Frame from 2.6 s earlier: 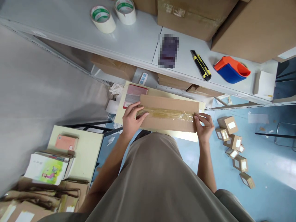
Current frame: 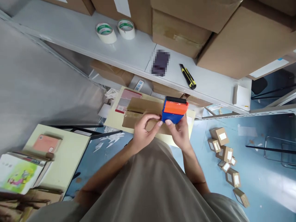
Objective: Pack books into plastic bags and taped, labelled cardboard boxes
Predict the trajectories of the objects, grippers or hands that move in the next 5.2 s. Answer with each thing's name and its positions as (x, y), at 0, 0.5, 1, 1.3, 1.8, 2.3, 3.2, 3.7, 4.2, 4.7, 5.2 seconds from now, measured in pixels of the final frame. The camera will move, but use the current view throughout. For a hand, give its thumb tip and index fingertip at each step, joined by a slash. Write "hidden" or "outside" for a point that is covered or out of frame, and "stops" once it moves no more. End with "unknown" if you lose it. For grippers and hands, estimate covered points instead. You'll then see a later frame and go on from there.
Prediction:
long brown cardboard box: (147, 113) (147, 113) (147, 113) (147, 113) (145, 114) (150, 116) (149, 115) (153, 115) (158, 118) stops
orange and blue tape dispenser: (174, 110) (138, 120) (121, 123) (121, 120) (118, 110) (116, 111) (142, 117) (155, 118) (162, 118) (219, 125) (203, 124)
left hand: (161, 122)/(159, 119) (107, 113)/(122, 111) (102, 112)/(113, 116) (106, 108)/(116, 113) (120, 107)/(130, 112) (131, 111)/(132, 107) (135, 120)/(137, 111) (134, 115)/(133, 108) (135, 110)/(135, 111) (135, 111)/(133, 112) (135, 111)/(132, 112)
right hand: (167, 122)/(169, 112) (135, 130)/(145, 122) (115, 129)/(130, 125) (114, 122)/(134, 124) (106, 109)/(132, 115) (104, 110)/(131, 117) (134, 117)/(156, 124) (150, 119)/(165, 123) (157, 119)/(172, 123) (216, 125)/(228, 131) (199, 125)/(210, 129)

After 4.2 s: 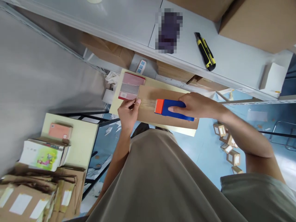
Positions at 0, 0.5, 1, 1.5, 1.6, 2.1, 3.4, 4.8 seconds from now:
long brown cardboard box: (166, 107) (167, 107) (165, 107) (166, 104) (167, 104) (177, 107) (171, 106) (161, 104)
orange and blue tape dispenser: (173, 109) (244, 118) (219, 114) (213, 111) (212, 111) (235, 95) (242, 57) (242, 57)
left hand: (140, 99)/(139, 100) (139, 99)/(138, 100) (140, 99)/(137, 100) (140, 97)/(137, 96) (140, 96)/(136, 93) (199, 92)/(202, 78) (148, 101)/(143, 104) (142, 97)/(141, 96)
right hand: (167, 111)/(183, 114) (241, 119)/(252, 124) (215, 115)/(226, 120) (211, 115)/(219, 117) (211, 114)/(218, 117) (231, 102)/(239, 100) (195, 105)/(194, 108) (183, 112)/(184, 111)

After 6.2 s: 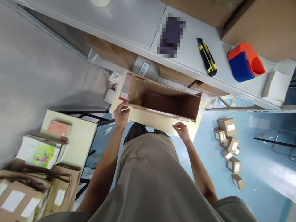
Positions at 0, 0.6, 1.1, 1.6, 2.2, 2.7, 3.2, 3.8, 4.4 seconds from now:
long brown cardboard box: (164, 100) (164, 100) (164, 100) (164, 100) (164, 100) (164, 100) (164, 100) (164, 100) (164, 107)
red book in plastic bag: (126, 87) (131, 89) (131, 89) (119, 87) (91, 73) (142, 75) (178, 95) (171, 110) (166, 109)
left hand: (129, 109)/(128, 103) (123, 99)/(121, 93) (127, 99)/(127, 92) unknown
right hand: (172, 124)/(174, 127) (121, 108)/(127, 102) (127, 90)/(132, 88) (120, 89)/(124, 87) (89, 83)/(103, 78) (161, 99)/(174, 81) (186, 108)/(191, 95) (188, 109)/(186, 101) (193, 113)/(192, 119)

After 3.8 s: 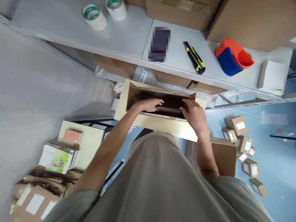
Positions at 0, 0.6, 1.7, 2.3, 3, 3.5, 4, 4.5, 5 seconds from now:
long brown cardboard box: (162, 104) (161, 108) (138, 107) (139, 109) (152, 106) (153, 101) (151, 100) stops
orange and blue tape dispenser: (233, 58) (233, 58) (233, 58) (233, 58) (233, 58) (233, 58) (233, 58) (229, 55) (216, 68)
left hand: (157, 109)/(164, 104) (129, 107)/(130, 110) (118, 121)/(119, 110) (120, 106)/(111, 97) (129, 100)/(130, 96) (129, 93)/(131, 92) (145, 91)/(147, 88) (227, 66)/(232, 58) (181, 95)/(184, 89)
right hand: (182, 107)/(180, 100) (188, 111)/(188, 117) (156, 85)/(161, 86) (159, 108)/(160, 105) (171, 106)/(175, 102) (174, 101)/(177, 99) (186, 98)/(189, 91) (225, 59)/(230, 54) (210, 80)/(217, 74)

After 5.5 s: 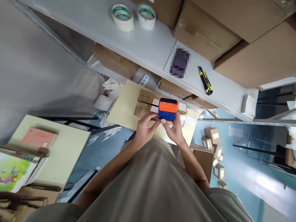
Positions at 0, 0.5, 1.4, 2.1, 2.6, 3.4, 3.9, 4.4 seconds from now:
long brown cardboard box: (156, 107) (156, 107) (156, 107) (154, 109) (156, 109) (156, 108) (158, 110) (162, 110)
orange and blue tape dispenser: (168, 109) (145, 114) (135, 109) (137, 95) (136, 95) (155, 104) (159, 109) (160, 109)
left hand: (163, 121)/(160, 119) (120, 103)/(131, 104) (121, 101)/(125, 106) (135, 98)/(136, 105) (138, 104)/(137, 101) (144, 108)/(140, 89) (143, 103)/(139, 95) (143, 102)/(142, 105)
right hand: (163, 118)/(168, 113) (143, 125)/(150, 116) (128, 110)/(143, 113) (126, 93)/(148, 100) (126, 93)/(146, 99) (148, 104)/(163, 108) (153, 109)/(162, 108) (155, 109)/(161, 108)

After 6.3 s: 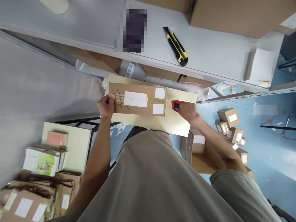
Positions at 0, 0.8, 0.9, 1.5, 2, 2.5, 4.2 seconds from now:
long brown cardboard box: (138, 100) (136, 100) (136, 100) (136, 99) (136, 98) (129, 99) (135, 99)
orange and blue tape dispenser: (178, 106) (219, 47) (219, 44) (221, 49) stops
left hand: (113, 95)/(114, 99) (218, 86)/(234, 73) (222, 82)/(240, 63) (113, 96)/(109, 94) (116, 97)/(113, 104) (103, 95)/(109, 95) (172, 109)/(174, 105)
right hand: (176, 108)/(181, 109) (215, 65)/(216, 61) (216, 58)/(217, 56) (163, 101)/(169, 94) (161, 99)/(163, 103) (153, 109)/(157, 107) (190, 108)/(191, 107)

